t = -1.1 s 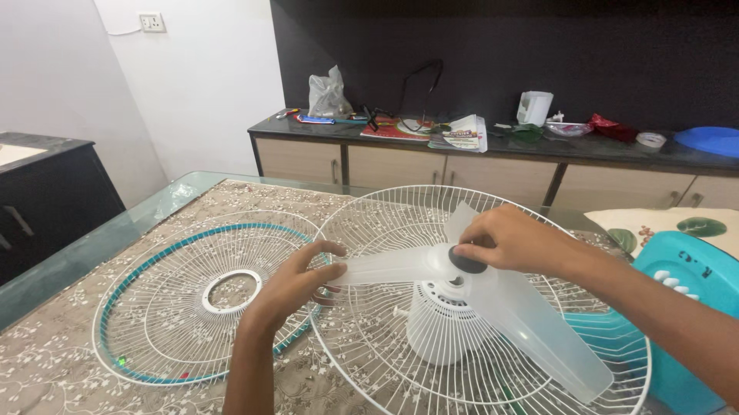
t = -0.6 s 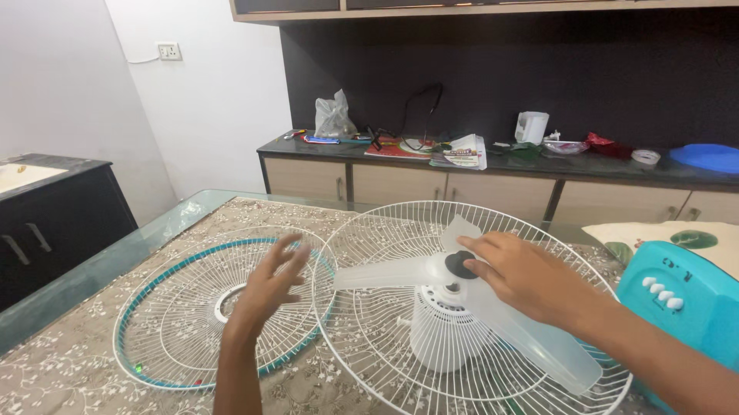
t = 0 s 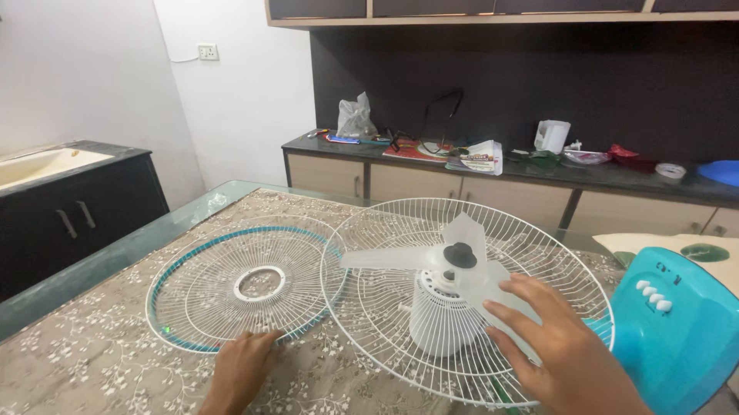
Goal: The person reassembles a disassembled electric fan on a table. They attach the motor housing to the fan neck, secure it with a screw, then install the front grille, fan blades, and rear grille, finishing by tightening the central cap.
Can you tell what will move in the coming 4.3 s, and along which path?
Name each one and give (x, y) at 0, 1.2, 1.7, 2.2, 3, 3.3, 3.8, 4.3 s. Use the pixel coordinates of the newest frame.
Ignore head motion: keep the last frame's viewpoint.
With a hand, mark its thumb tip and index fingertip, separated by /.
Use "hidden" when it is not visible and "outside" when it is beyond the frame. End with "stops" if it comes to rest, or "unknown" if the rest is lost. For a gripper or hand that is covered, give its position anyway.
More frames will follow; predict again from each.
white wire front fan grille: (252, 284) (201, 90) (479, 217) (483, 266) (469, 277) (468, 277) (466, 280) (465, 287)
left hand: (281, 351)/(282, 333) (131, 253)/(156, 240) (312, 269)/(337, 252) (337, 276)/(336, 280) (342, 284)/(333, 293) (344, 284)/(335, 288) (338, 288)/(325, 280) (269, 317)/(246, 314)
right hand: (491, 341)/(484, 306) (411, 284)/(422, 240) (644, 233)/(619, 233) (644, 284)/(622, 301) (617, 290)/(605, 290) (622, 287)/(610, 285) (632, 290)/(631, 290) (609, 303)/(654, 275)

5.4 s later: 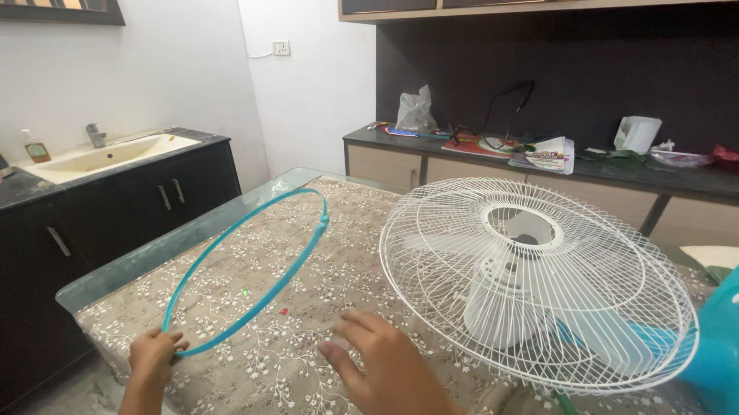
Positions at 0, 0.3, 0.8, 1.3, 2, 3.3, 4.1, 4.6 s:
teal plastic grille ring: (246, 273) (281, 261) (400, 255) (544, 256) (552, 268) (543, 271) stops
left hand: (174, 334)/(167, 325) (182, 326)/(174, 307) (267, 271)/(266, 253) (395, 228)/(389, 218) (394, 233)/(391, 229) (377, 233)/(373, 233) (415, 205)/(466, 180) (430, 167)/(475, 151)
right hand: (322, 347)/(337, 320) (334, 266)/(381, 247) (531, 232)/(549, 203) (704, 278)/(713, 264) (718, 306)/(709, 296) outside outside/(722, 269) outside/(725, 245)

